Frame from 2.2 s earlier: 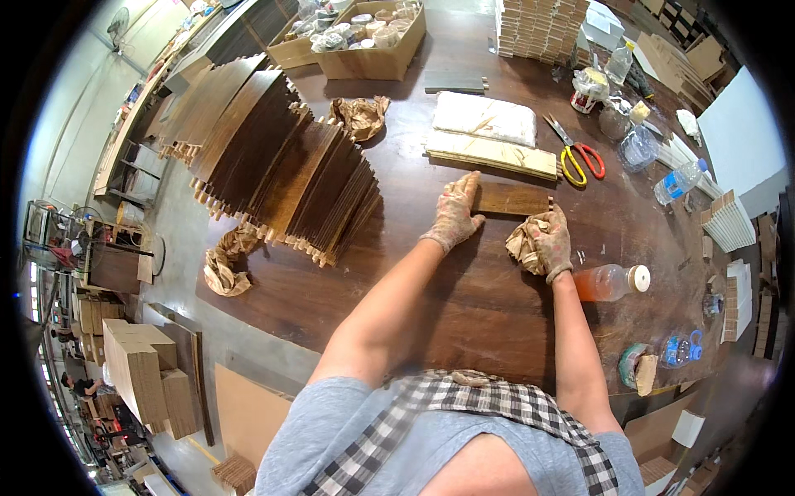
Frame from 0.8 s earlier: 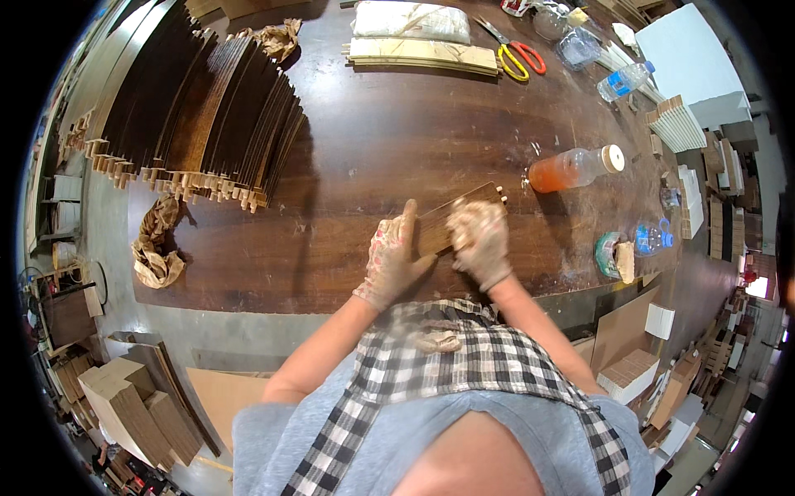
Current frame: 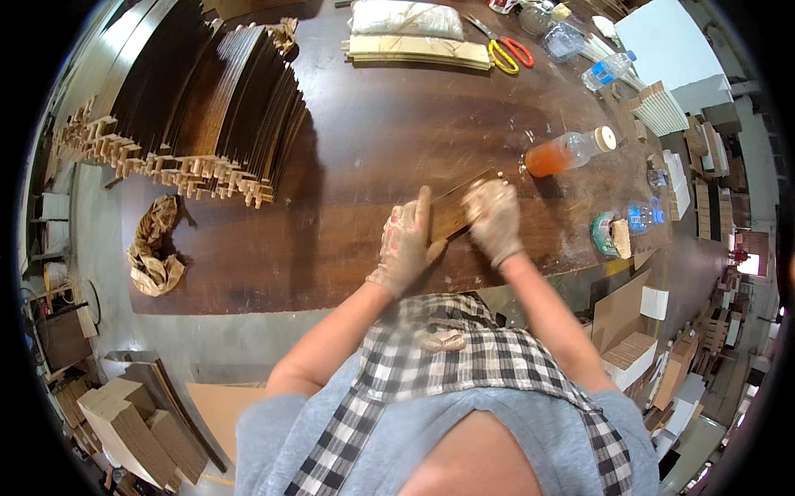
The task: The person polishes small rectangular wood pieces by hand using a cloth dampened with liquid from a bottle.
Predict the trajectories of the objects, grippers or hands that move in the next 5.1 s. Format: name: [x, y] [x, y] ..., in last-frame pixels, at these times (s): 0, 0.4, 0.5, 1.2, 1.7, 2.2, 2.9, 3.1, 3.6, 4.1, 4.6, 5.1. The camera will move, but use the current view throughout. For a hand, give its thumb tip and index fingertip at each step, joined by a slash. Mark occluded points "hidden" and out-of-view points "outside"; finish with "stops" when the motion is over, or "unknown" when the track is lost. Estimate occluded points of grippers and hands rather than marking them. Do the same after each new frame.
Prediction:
small dark wood slat with pegs: [450, 213] [468, 211] [468, 211] [468, 211] [468, 211] [468, 211] [453, 216] [450, 216] [456, 210] [459, 213] [474, 201] [491, 196]
crumpled tan polishing cloth: [479, 198] [523, 230] [519, 250] [604, 203] [581, 205] [583, 214] [490, 196] [474, 212] [469, 224] [506, 207] [443, 223] [437, 195]
bottle of orange liquid: [566, 153] [566, 153] [566, 153] [564, 164] [574, 146] [562, 131] [567, 137] stops
left hand: [441, 242]/[425, 186] [437, 244]/[428, 194] [452, 236]/[446, 181] [534, 163]/[553, 137] [543, 137]/[564, 129] [555, 160]/[546, 113] [434, 248]/[421, 191] [440, 249]/[424, 190] [443, 246]/[426, 189] [442, 247]/[428, 189] [440, 246]/[425, 190] [428, 246]/[418, 188]
right hand: [469, 207]/[468, 205] [518, 223]/[524, 219] [525, 232]/[526, 228] [615, 192]/[615, 182] [599, 190]/[589, 178] [607, 200]/[591, 186] [472, 207]/[472, 205] [466, 215]/[468, 210] [468, 221]/[466, 218] [484, 206]/[488, 205] [444, 214]/[444, 216] [442, 205]/[441, 194]

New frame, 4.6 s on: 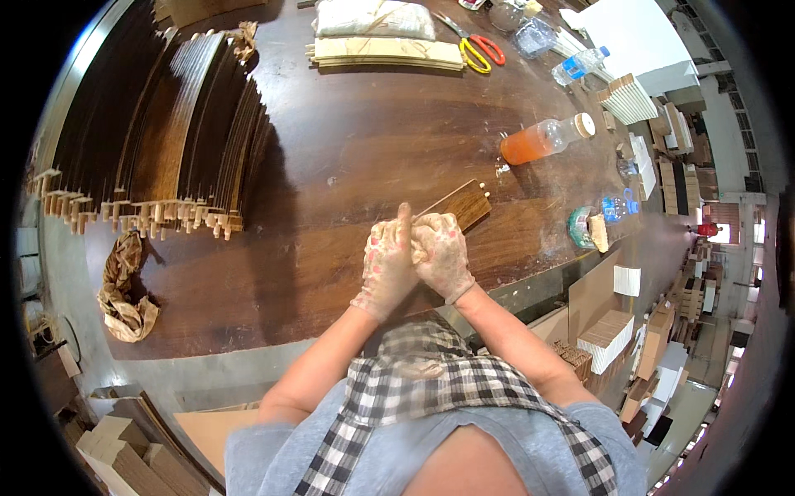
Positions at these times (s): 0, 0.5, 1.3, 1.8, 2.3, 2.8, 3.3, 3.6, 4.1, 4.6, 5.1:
small dark wood slat with pegs: [453, 211] [473, 204] [434, 233] [477, 208] [451, 245] [403, 241] [420, 227] [450, 246] [442, 200] [439, 219] [445, 237]
crumpled tan polishing cloth: [424, 236] [414, 206] [450, 220] [429, 221] [500, 242] [398, 207] [459, 219] [527, 250] [533, 251] [472, 216] [486, 221]
left hand: [420, 257]/[402, 203] [408, 258]/[396, 202] [403, 253]/[388, 197] [419, 251]/[402, 188] [423, 272]/[443, 243] [454, 276]/[463, 265] [456, 273]/[466, 261] [430, 257]/[448, 212] [435, 262]/[449, 232] [418, 241]/[414, 181] [427, 262]/[425, 245]
right hand: [424, 227]/[423, 229] [420, 216]/[418, 205] [439, 222]/[438, 220] [431, 218]/[432, 210] [502, 227]/[506, 222] [391, 207]/[385, 200] [451, 230]/[454, 221] [519, 251]/[522, 241] [530, 243]/[533, 235] [476, 209]/[476, 203] [479, 213]/[476, 215]

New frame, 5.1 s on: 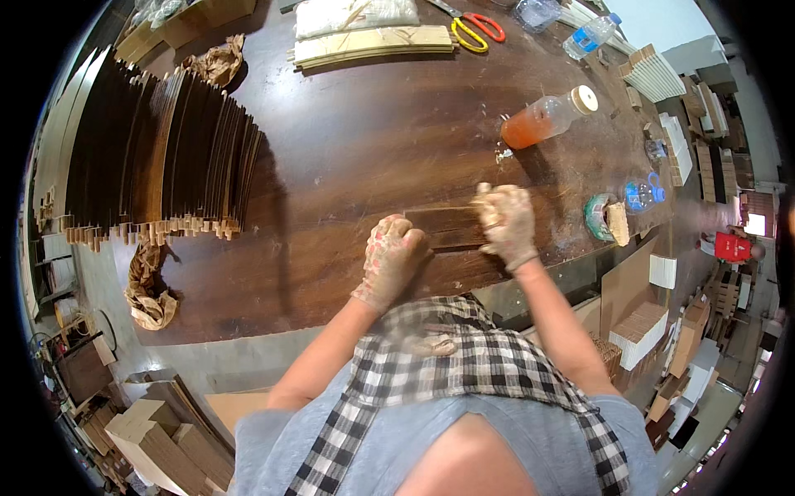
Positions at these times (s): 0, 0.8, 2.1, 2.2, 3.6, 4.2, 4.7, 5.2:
small dark wood slat with pegs: [445, 228] [450, 228] [424, 230] [424, 230] [424, 230] [427, 227] [434, 230] [434, 223]
crumpled tan polishing cloth: [487, 211] [502, 206] [585, 213] [585, 209] [558, 206] [422, 203] [444, 206] [461, 205]
bottle of orange liquid: [547, 119] [547, 119] [544, 146] [544, 152] [559, 129] stops
left hand: [426, 254]/[421, 237] [428, 253]/[421, 237] [504, 164]/[510, 122] [500, 164]/[509, 122] [498, 231]/[508, 202] [468, 258]/[473, 246] [472, 260]/[478, 247] [460, 256]/[470, 244]
right hand: [478, 203]/[476, 204] [494, 200]/[494, 199] [601, 200]/[599, 193] [600, 195]/[598, 187] [566, 182]/[551, 176] [416, 206]/[418, 201] [432, 207]/[433, 204] [463, 206]/[464, 204]

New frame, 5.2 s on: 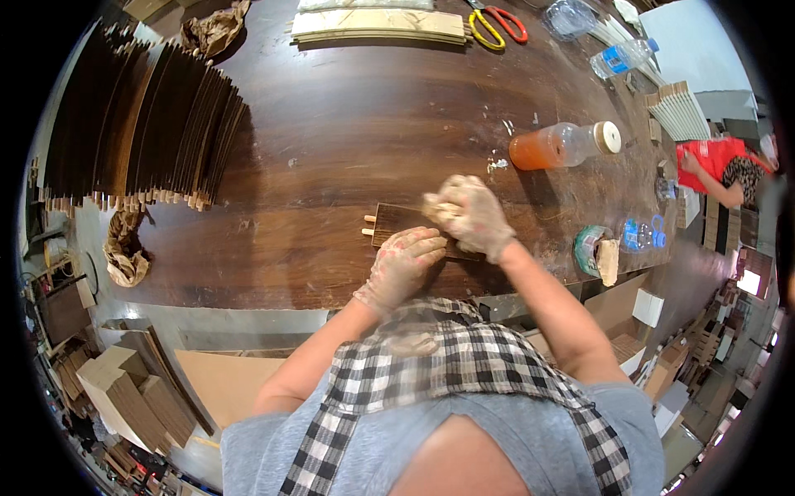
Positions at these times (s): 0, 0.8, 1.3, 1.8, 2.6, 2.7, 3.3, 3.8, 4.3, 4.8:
small dark wood slat with pegs: [410, 222] [460, 232] [400, 228] [416, 226] [426, 218] [419, 215] [427, 208] [446, 211] stops
crumpled tan polishing cloth: [441, 208] [395, 224] [417, 221] [443, 207] [518, 219] [524, 252] [585, 289] [496, 262] [467, 291] [433, 305]
tan sponge block: [607, 262] [607, 262] [607, 262] [607, 262] [607, 262] [607, 262] [604, 252] [499, 234] [465, 260] [429, 268]
left hand: [430, 262]/[442, 252] [385, 246]/[380, 186] [394, 249]/[384, 189] [386, 248]/[379, 182] [380, 244]/[391, 211] [372, 243]/[383, 210] [390, 245]/[391, 212] [419, 216]/[433, 192] [420, 212]/[437, 191] [425, 203]/[436, 191]
right hand: [442, 210]/[444, 208] [398, 227]/[400, 218] [425, 227]/[430, 215] [443, 212]/[449, 203] [510, 233]/[514, 223] [527, 258]/[535, 245] [591, 272]/[613, 260] [495, 258]/[507, 254] [465, 278]/[477, 274] [421, 295]/[429, 294]

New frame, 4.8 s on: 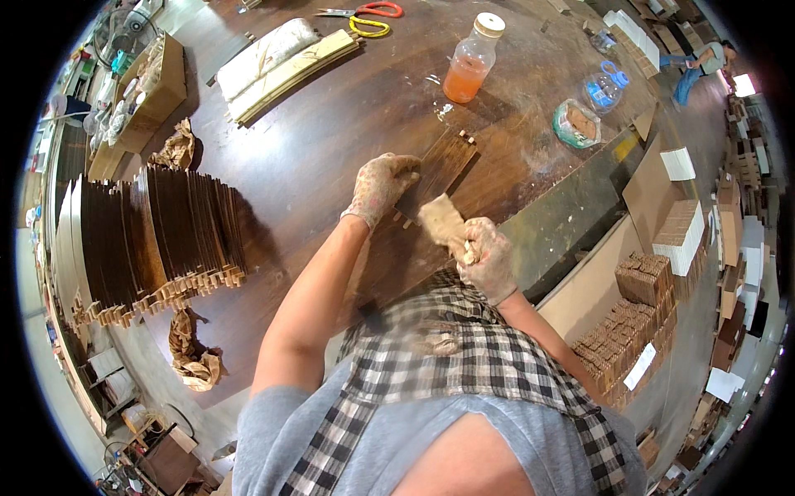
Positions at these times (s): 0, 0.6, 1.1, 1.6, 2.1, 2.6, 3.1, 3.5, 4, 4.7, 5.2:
small dark wood slat with pegs: [436, 176] [437, 174] [431, 177] [427, 184] [442, 184] [444, 197] [439, 201] [419, 214] [437, 204] [437, 202] [453, 197]
crumpled tan polishing cloth: [468, 253] [462, 261] [508, 170] [520, 181] [549, 179] [519, 193] [539, 183] [422, 186] [434, 174] [609, 170] [497, 174]
tan sponge block: [441, 219] [429, 237] [485, 143] [486, 158] [517, 151] [484, 161] [512, 155] [393, 194] [401, 178] [586, 123] [590, 124]
left hand: [413, 178]/[416, 164] [414, 174]/[417, 162] [400, 180]/[406, 168] [400, 186]/[402, 172] [412, 206]/[421, 165] [418, 228]/[415, 194] [433, 250]/[442, 229] [439, 259]/[447, 233] [442, 252]/[443, 231] [432, 242]/[442, 220] [440, 211]/[432, 182]
right hand: [453, 251]/[459, 245] [443, 264]/[449, 249] [499, 167]/[506, 155] [501, 168]/[503, 160] [537, 165]/[536, 157] [506, 180]/[509, 167] [519, 166]/[523, 159] [418, 191]/[419, 185] [425, 172]/[421, 160] [607, 143]/[614, 133] [500, 190]/[502, 178]

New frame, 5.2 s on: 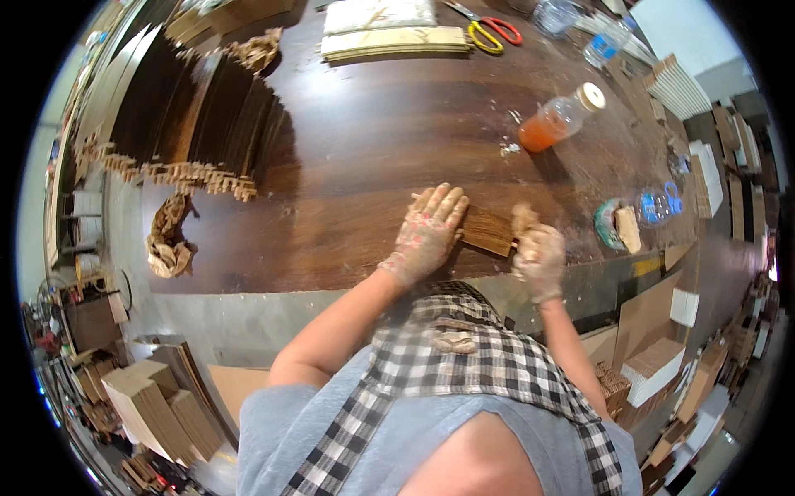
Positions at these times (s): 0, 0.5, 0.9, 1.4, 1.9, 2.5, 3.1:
small dark wood slat with pegs: [475, 227] [465, 211] [459, 199] [481, 219] hidden hidden hidden
crumpled tan polishing cloth: [524, 228] [418, 201] [482, 176] [530, 215] [512, 217] [534, 222] [544, 211]
left hand: [457, 233]/[464, 203] [477, 265]/[482, 260] [493, 246]/[505, 231] [473, 239]/[476, 202] [217, 101]/[189, 81] [432, 247]/[440, 234] [527, 143]/[517, 114]
right hand: [518, 243]/[526, 233] [418, 202]/[420, 197] [479, 186]/[473, 174] [529, 214]/[528, 204] [514, 213]/[517, 206] [527, 220]/[538, 211] [522, 232]/[519, 219]

